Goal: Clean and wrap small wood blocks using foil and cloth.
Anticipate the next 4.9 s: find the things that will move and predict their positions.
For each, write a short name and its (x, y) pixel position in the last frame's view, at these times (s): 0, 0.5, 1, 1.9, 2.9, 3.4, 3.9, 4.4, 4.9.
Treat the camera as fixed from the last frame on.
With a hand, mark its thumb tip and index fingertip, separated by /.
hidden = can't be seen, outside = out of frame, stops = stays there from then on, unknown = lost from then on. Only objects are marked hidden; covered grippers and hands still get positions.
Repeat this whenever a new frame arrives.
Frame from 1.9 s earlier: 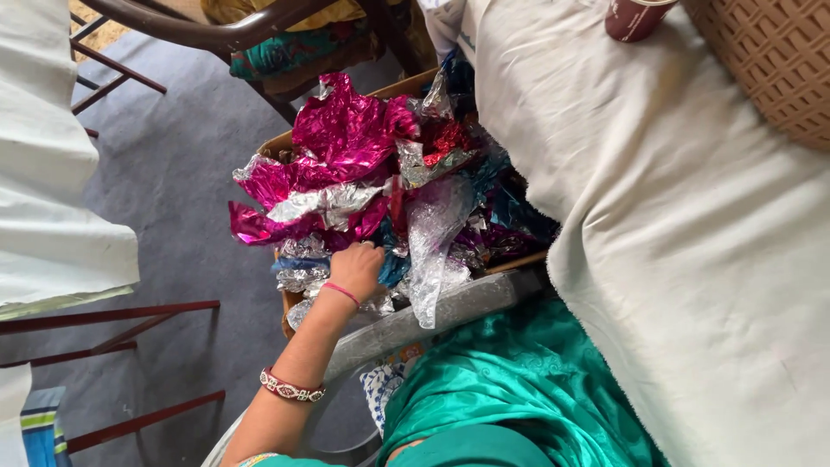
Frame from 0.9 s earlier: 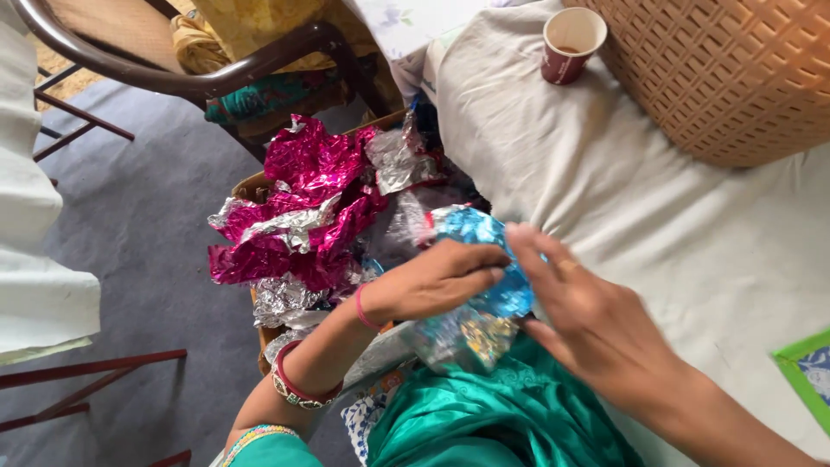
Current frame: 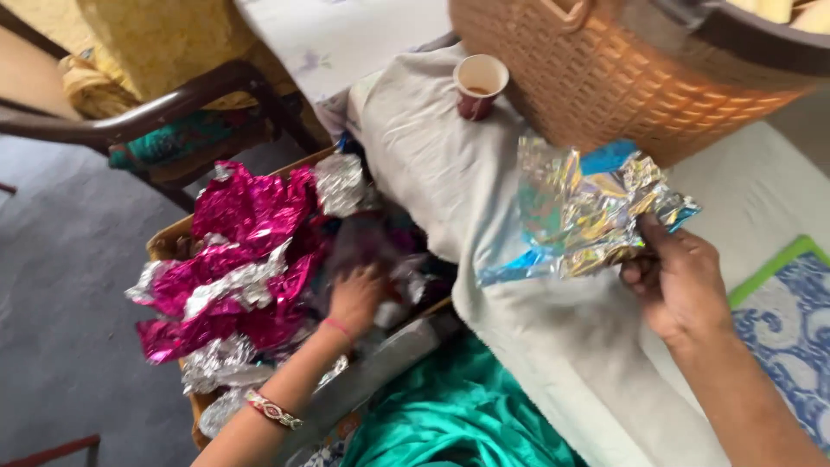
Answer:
blue and silver foil sheet: (586, 214) (722, 285) (794, 299) (756, 372) (749, 372) (729, 370) (720, 363) (705, 359) (730, 367)
clear bubble wrap piece: (370, 266) (418, 305) hidden hidden hidden hidden hidden hidden hidden
left hand: (380, 303)/(387, 269) (456, 270)/(456, 221) (782, 233)/(755, 246) (736, 269)/(711, 270) (721, 259)/(724, 243) (689, 246)/(701, 252) (696, 247)/(678, 253) (743, 232)/(785, 202) (753, 386)/(796, 345)
right hand: (647, 223)/(633, 234) (802, 296)/(787, 309) outside outside outside outside outside/(796, 373) (794, 391)/(793, 366) outside

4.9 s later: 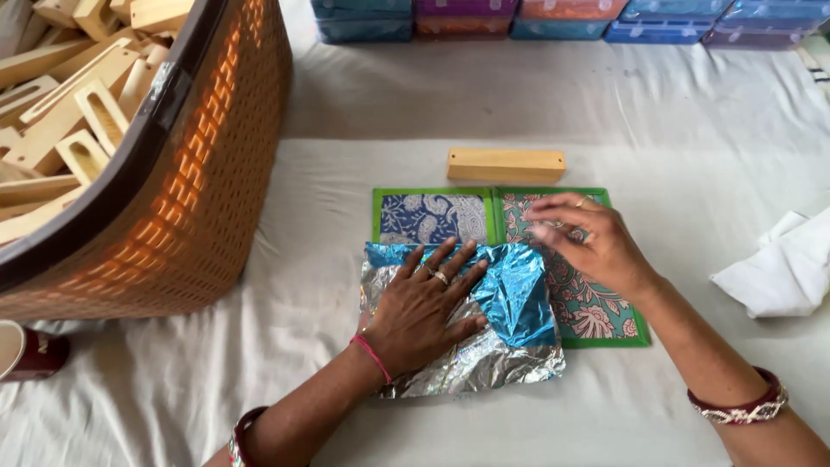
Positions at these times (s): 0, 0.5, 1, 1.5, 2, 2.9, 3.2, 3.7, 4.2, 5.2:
blue and silver foil sheet: (467, 318) (463, 320) (459, 323) (462, 319) (462, 319) (439, 318) (453, 323) (455, 321) (471, 320) (461, 307)
left hand: (486, 320)/(483, 260) (486, 320)/(481, 261) (483, 321)/(479, 264) (481, 324)/(480, 265) (483, 319)/(478, 261) (347, 309)/(322, 256) (417, 287)/(407, 227) (351, 264)/(331, 216) (523, 205)/(472, 231) (406, 277)/(395, 284)
right hand: (533, 247)/(522, 229) (562, 258)/(573, 215) (536, 251)/(529, 240) (535, 258)/(532, 245) (553, 248)/(545, 242) (467, 332)/(465, 264) (463, 328)/(465, 263) (467, 327)/(471, 263) (466, 326)/(469, 265) (496, 277)/(468, 241)

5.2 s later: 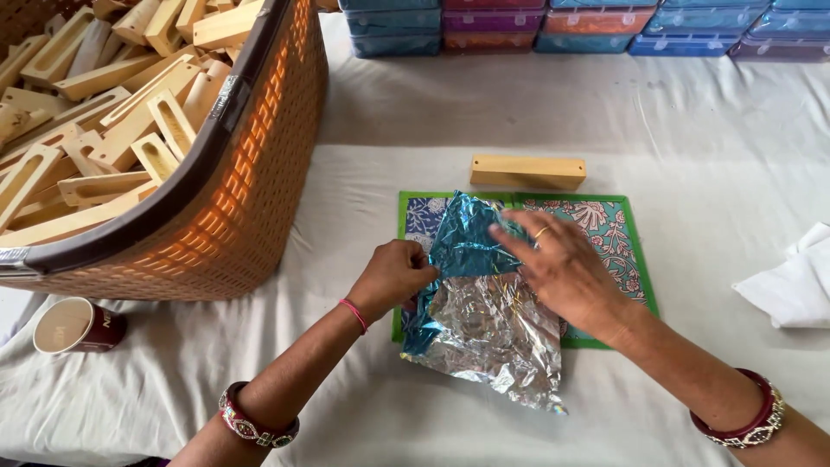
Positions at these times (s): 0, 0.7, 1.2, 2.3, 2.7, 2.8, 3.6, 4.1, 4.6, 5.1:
blue and silver foil sheet: (486, 301) (485, 301) (482, 291) (493, 302) (495, 307) (493, 310) (491, 289) (495, 283) (493, 303) (491, 303)
left hand: (433, 271)/(423, 277) (459, 279)/(465, 239) (463, 285)/(462, 239) (468, 288)/(467, 240) (474, 290)/(461, 231) (478, 295)/(452, 223) (475, 289)/(447, 219) (485, 258)/(441, 213) (483, 259)/(462, 212) (480, 260)/(466, 214)
right hand: (521, 274)/(494, 238) (512, 306)/(474, 264) (453, 399)/(424, 370) (511, 273)/(526, 218) (500, 280)/(512, 227) (505, 285)/(515, 231) (458, 396)/(433, 363) (461, 407)/(440, 370) (532, 180)/(525, 145) (528, 182)/(518, 148)

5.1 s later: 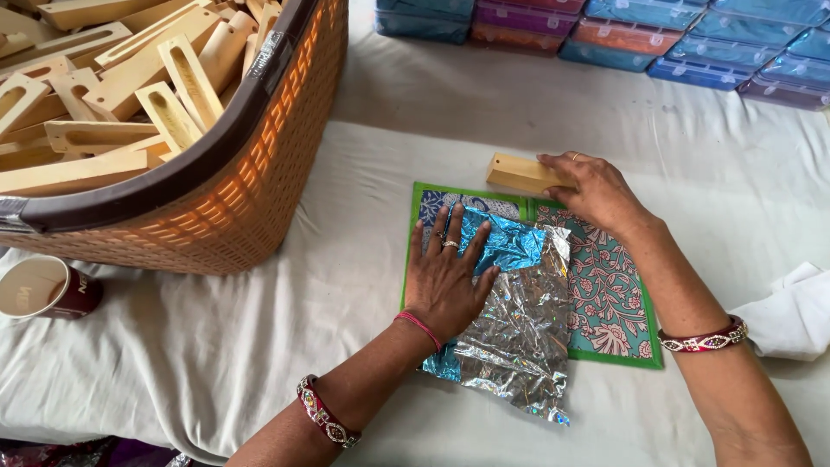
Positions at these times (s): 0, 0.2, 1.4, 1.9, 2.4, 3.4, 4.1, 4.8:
blue and silver foil sheet: (501, 311) (500, 312) (497, 313) (502, 314) (498, 317) (494, 320) (500, 321) (522, 296)
small wooden block: (541, 178) (535, 176) (508, 235) (510, 237) (511, 242) (511, 252) (509, 254) (511, 244)
left hand: (495, 266)/(485, 218) (494, 266)/(483, 218) (480, 283)/(436, 199) (483, 271)/(443, 199) (474, 235)/(445, 199) (472, 250)/(452, 194) (470, 262)/(460, 217) (472, 256)/(473, 215)
right hand: (547, 194)/(542, 158) (539, 206)/(540, 161) (514, 259)/(511, 215) (519, 252)/(518, 211) (560, 255)/(558, 220) (556, 276)/(557, 222) (551, 282)/(554, 251) (549, 272)/(550, 235)

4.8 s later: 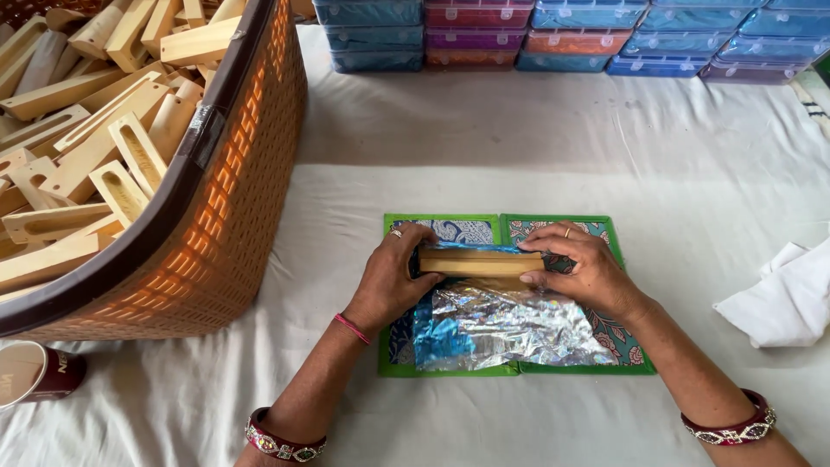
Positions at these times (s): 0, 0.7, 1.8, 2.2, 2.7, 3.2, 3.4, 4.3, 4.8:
blue and silver foil sheet: (499, 314) (486, 331) (494, 330) (490, 330) (489, 332) (483, 330) (483, 330) (492, 325) (485, 330)
small wooden block: (481, 263) (483, 269) (486, 279) (486, 283) (478, 288) stops
left hand: (443, 280)/(438, 239) (437, 281)/(441, 259) (435, 292)/(442, 272) (439, 303)/(442, 280) (441, 311)/(437, 255) (434, 295)/(436, 264) (434, 296)/(435, 263) (440, 296)/(437, 259) (432, 309)/(432, 271)
right hand: (524, 286)/(521, 247) (530, 255)/(523, 244) (530, 276)/(523, 248) (531, 291)/(517, 264) (532, 299)/(521, 273) (528, 297)/(519, 261) (528, 290)/(519, 262) (528, 298)/(526, 266) (523, 317)/(526, 284)

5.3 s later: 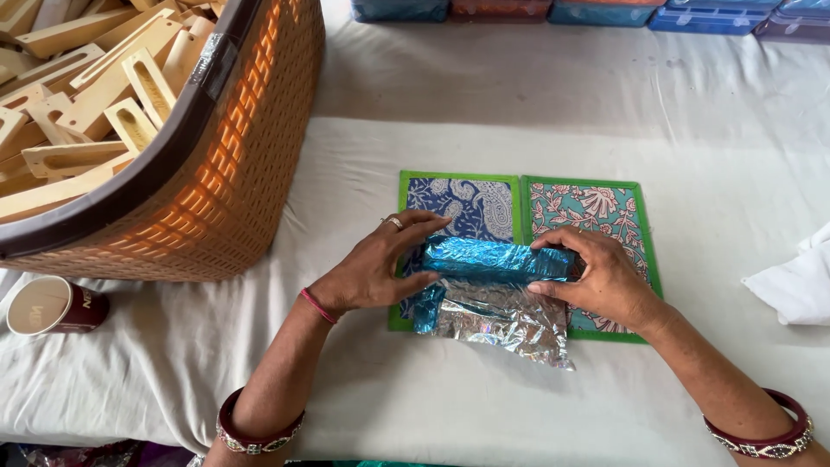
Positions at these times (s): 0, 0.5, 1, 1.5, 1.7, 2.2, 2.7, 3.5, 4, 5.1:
blue and silver foil sheet: (497, 288) (492, 287) (496, 286) (493, 289) (497, 279) (500, 253) (509, 244) (507, 237) (511, 234) (506, 240)
small wooden block: (497, 261) (494, 258) (498, 264) (494, 271) (499, 261) (503, 239) stops
left hand: (436, 285)/(446, 218) (440, 273)/(443, 232) (425, 282)/(439, 219) (443, 313)/(447, 211) (449, 289)/(446, 215) (447, 249)/(456, 212) (445, 234)/(459, 205) (452, 239)/(457, 202) (393, 210)/(417, 183) (460, 241)/(460, 207)
right hand: (530, 295)/(535, 250) (537, 286)/(532, 239) (536, 287)/(530, 251) (531, 299)/(524, 255) (534, 292)/(533, 248) (534, 268)/(540, 228) (541, 250)/(536, 221) (536, 258)/(545, 214) (553, 256)/(549, 217) (550, 257)/(548, 223)

